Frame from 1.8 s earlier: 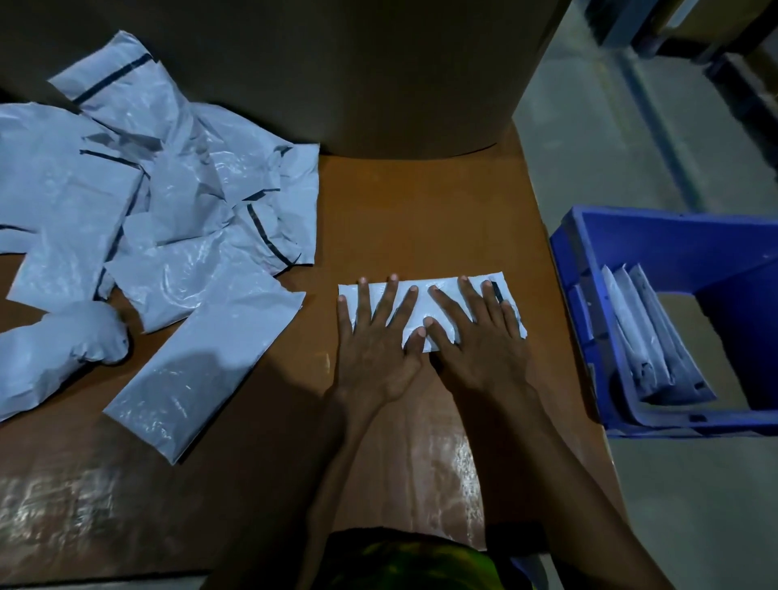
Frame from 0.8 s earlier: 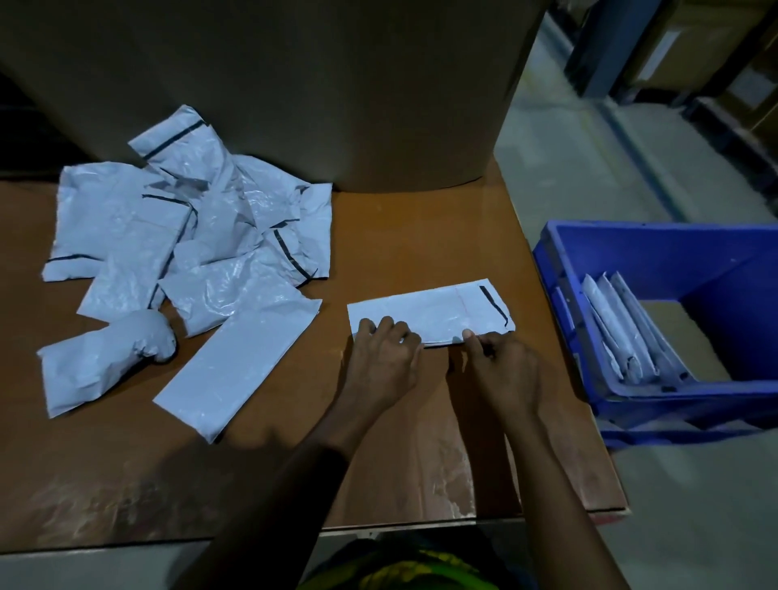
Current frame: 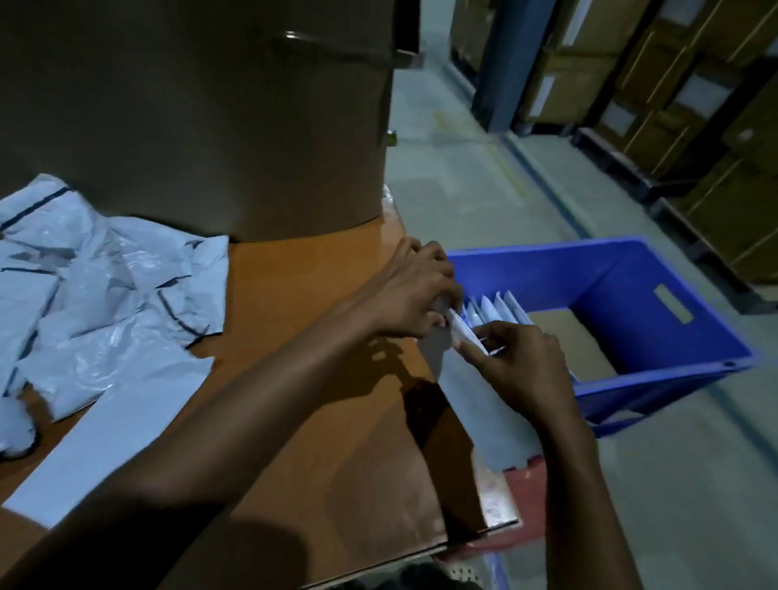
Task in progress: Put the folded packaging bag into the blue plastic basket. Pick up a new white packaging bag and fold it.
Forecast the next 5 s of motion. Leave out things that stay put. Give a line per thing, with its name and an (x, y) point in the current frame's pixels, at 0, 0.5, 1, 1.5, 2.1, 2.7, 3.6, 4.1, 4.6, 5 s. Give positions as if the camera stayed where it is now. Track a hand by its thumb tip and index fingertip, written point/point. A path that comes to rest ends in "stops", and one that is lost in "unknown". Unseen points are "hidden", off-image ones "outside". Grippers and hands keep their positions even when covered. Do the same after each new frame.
white plastic mailer bag with black stripe: (477, 383) (576, 295) (553, 349) (544, 353) (529, 338) stops
white plastic mailer bag with black stripe: (109, 438) (109, 438) (109, 438) (109, 438) (109, 438) (119, 449) (319, 331) (329, 344) (330, 341) (330, 350)
left hand: (444, 323)/(456, 308) (527, 263)/(545, 264) (514, 316)/(525, 317) (518, 322)/(525, 324) (473, 314)/(487, 304) (163, 370)/(166, 353) (256, 365)/(263, 349) (308, 353)/(295, 320) (310, 340)/(298, 311) (310, 351)/(298, 321)
right hand: (455, 340)/(466, 343) (615, 313)/(615, 316) (569, 343)/(575, 342) (561, 346)/(552, 347) (523, 315)/(516, 304) (222, 330)/(207, 321) (359, 325)/(359, 319) (323, 347)/(329, 320) (322, 338)/(334, 306) (324, 345)/(335, 313)

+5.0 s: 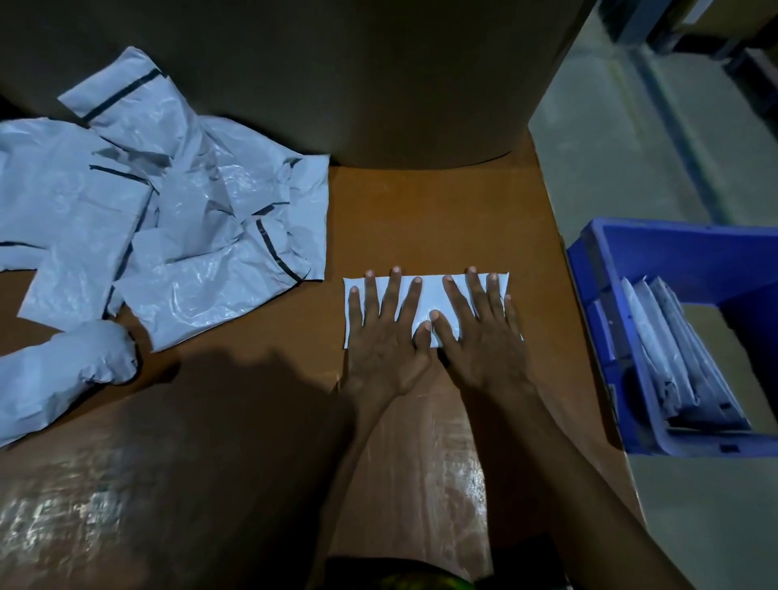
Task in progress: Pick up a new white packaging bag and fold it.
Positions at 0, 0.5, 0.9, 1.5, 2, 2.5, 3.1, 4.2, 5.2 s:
white plastic mailer bag with black stripe: (429, 310) (429, 315) (433, 315) (431, 317) (428, 317) (433, 309) (435, 318) (464, 348) (471, 347)
left hand: (425, 320)/(411, 279) (427, 327)/(414, 284) (409, 346)/(424, 322) (396, 324)/(397, 300) (397, 310)/(382, 269) (413, 317)/(405, 277) (407, 349)/(396, 316) (438, 337)/(428, 295) (434, 351)/(429, 318)
right hand: (442, 317)/(457, 277) (440, 320)/(456, 280) (455, 339)/(460, 327) (435, 308)/(440, 293) (423, 307)/(432, 266) (437, 307)/(453, 267) (474, 352)/(481, 329) (467, 334)/(471, 309) (472, 353)/(476, 331)

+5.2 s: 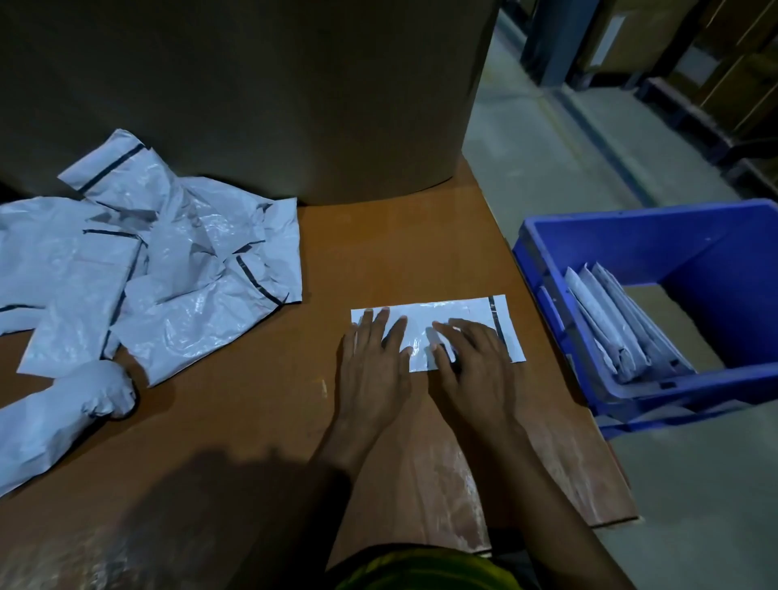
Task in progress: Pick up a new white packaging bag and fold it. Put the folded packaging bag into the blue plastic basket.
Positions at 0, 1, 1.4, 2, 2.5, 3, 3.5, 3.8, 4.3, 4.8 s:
white plastic mailer bag with black stripe: (435, 333) (436, 335) (434, 334) (434, 334) (434, 332) (433, 333) (428, 338) (438, 337) (598, 277) (709, 287)
left hand: (407, 347)/(399, 319) (415, 328)/(414, 301) (421, 342)/(410, 304) (421, 341)/(411, 304) (420, 329)/(411, 297) (419, 323)/(411, 289) (424, 352)/(408, 299) (418, 340)/(412, 310) (545, 238)/(549, 226) (636, 251)/(646, 250)
right hand: (440, 342)/(441, 323) (439, 327)/(444, 302) (439, 333)/(448, 299) (429, 323)/(432, 290) (446, 320)/(458, 287) (446, 321)/(457, 289) (460, 319)/(465, 288) (470, 313)/(461, 285) (656, 280)/(653, 272) (766, 318)/(768, 329)

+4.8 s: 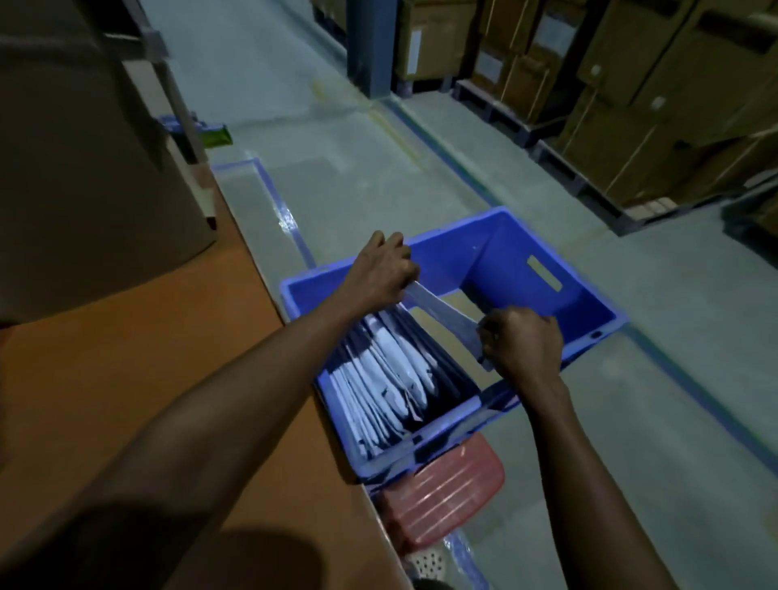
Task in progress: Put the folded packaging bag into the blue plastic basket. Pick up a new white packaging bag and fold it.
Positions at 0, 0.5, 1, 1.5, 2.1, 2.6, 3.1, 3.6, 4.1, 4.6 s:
white plastic mailer bag with black stripe: (445, 319) (452, 344) (454, 350) (434, 344) stops
white plastic mailer bag with black stripe: outside outside outside outside outside outside outside outside (118, 468) (146, 444)
left hand: (391, 291)/(397, 289) (396, 315)/(405, 314) (427, 322)/(428, 325) (432, 316)/(434, 315) (228, 349)/(227, 330) outside outside outside (131, 484)/(143, 454) (151, 443)/(129, 404)
right hand: (493, 337)/(497, 347) (463, 349)/(474, 339) (456, 345)/(449, 344) (453, 330)/(449, 324) (305, 353)/(298, 337) outside outside outside (234, 471)/(193, 433) (166, 437)/(189, 383)

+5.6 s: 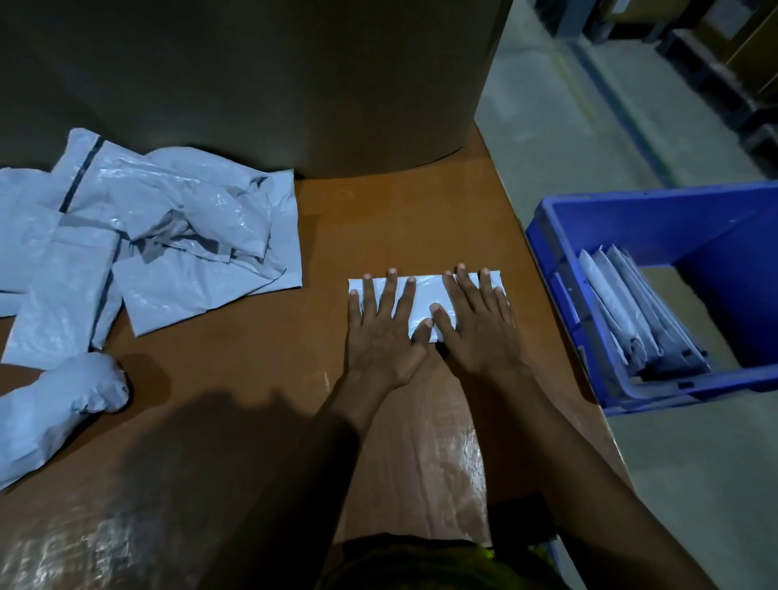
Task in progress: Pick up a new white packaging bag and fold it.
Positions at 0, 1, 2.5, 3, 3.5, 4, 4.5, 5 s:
left hand: (426, 321)/(407, 279) (368, 312)/(356, 281) (413, 327)/(415, 319) (379, 322)/(388, 312) (364, 353)/(378, 328) (409, 312)/(399, 279) (417, 318)/(407, 282) (400, 342)/(397, 296)
right hand: (439, 309)/(452, 273) (435, 299)/(457, 266) (458, 325)/(455, 313) (440, 335)/(435, 332) (392, 305)/(379, 301) (439, 298)/(436, 276) (432, 307)/(444, 272) (449, 340)/(473, 296)

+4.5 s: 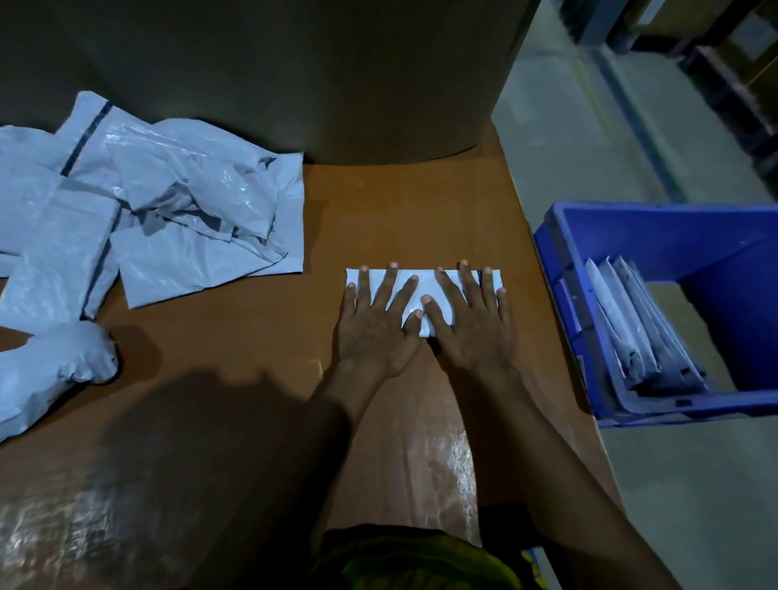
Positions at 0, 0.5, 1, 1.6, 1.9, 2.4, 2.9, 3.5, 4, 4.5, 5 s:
white plastic mailer bag with black stripe: (424, 302) (425, 309) (430, 300) (436, 337) (432, 335) stops
left hand: (417, 313)/(410, 276) (397, 336)/(398, 289) (363, 315)/(371, 307) (390, 307)/(384, 282) (419, 339)/(416, 297) (422, 339)/(416, 296) (404, 364)/(409, 352) (444, 336)/(437, 288) (436, 344)/(432, 296) (405, 327)/(393, 285) (410, 327)/(391, 288)
right hand: (433, 303)/(448, 268) (448, 337)/(475, 295) (501, 322)/(492, 315) (465, 310)/(469, 292) (442, 341)/(451, 302) (441, 337)/(453, 299) (446, 365)/(442, 353) (475, 352)/(472, 342) (474, 330)/(466, 300) (442, 323)/(458, 288) (449, 326)/(460, 297)

